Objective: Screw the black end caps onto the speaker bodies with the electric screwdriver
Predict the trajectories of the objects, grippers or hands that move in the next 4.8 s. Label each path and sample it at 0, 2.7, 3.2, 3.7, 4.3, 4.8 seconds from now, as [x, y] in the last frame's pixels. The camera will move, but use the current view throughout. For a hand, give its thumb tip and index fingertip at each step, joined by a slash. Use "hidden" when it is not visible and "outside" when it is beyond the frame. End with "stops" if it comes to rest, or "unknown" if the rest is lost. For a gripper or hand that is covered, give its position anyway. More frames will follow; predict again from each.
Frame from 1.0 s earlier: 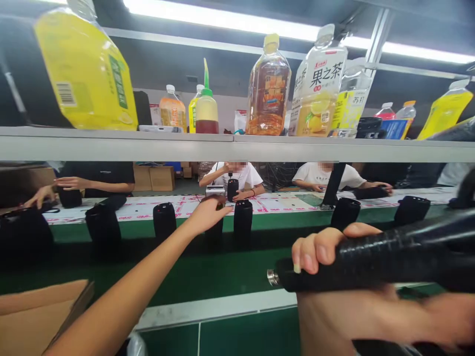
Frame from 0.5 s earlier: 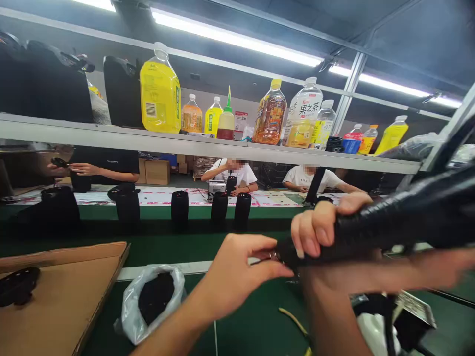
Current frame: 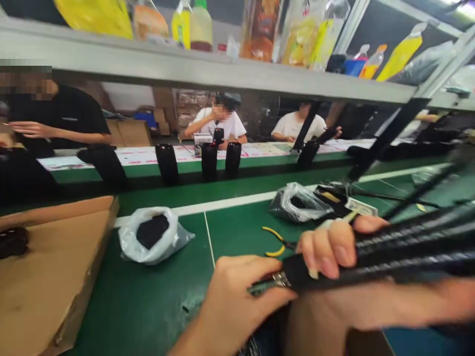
black electric screwdriver: hidden hidden [274, 243] [277, 246] [279, 249] [288, 252]
small silver metal ring: [280, 280] [220, 303] [215, 314] [217, 313] [209, 332] [212, 333]
left hand: [296, 289]/[292, 283] [226, 310]/[229, 294] [223, 329]/[220, 303] [222, 332]/[224, 304] [214, 349]/[215, 320] [219, 351]/[218, 321]

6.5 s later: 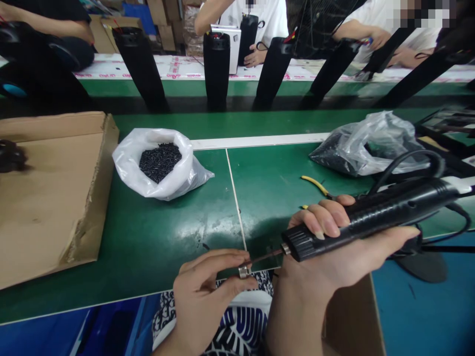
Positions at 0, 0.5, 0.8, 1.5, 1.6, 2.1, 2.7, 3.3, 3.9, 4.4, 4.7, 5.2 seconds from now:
black electric screwdriver: [367, 218] [369, 214] [350, 211] [355, 212] [353, 212] [349, 215] [342, 213] [339, 210] [335, 209] [340, 210] [343, 209] [345, 208]
small silver metal ring: [244, 270] [241, 257] [235, 246] [229, 240] [229, 239] [233, 246] [229, 245] [226, 243] stops
left hand: [253, 279]/[246, 264] [250, 263]/[243, 249] [245, 257]/[237, 242] [241, 251]/[225, 224] [240, 249]/[225, 225] [241, 253]/[226, 232] [237, 250]/[222, 233] [234, 248]/[219, 232] stops
right hand: [405, 242]/[348, 205] [400, 247]/[341, 205] [386, 234]/[330, 201] [388, 244]/[326, 202] [390, 243]/[327, 203] [389, 239]/[331, 204] [374, 233]/[321, 201] [376, 227]/[319, 200] [368, 224]/[314, 200] [375, 227]/[319, 201] [377, 231]/[319, 201] [379, 233]/[318, 200]

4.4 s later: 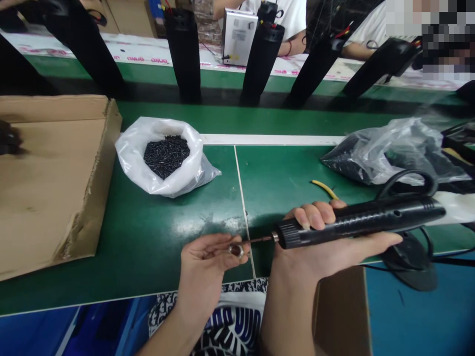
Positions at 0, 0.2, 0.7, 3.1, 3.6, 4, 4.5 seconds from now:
black electric screwdriver: [358, 222] [361, 221] [363, 220] hidden hidden hidden [414, 260]
small silver metal ring: [236, 250] [237, 248] [236, 249] hidden hidden [242, 264] [243, 262]

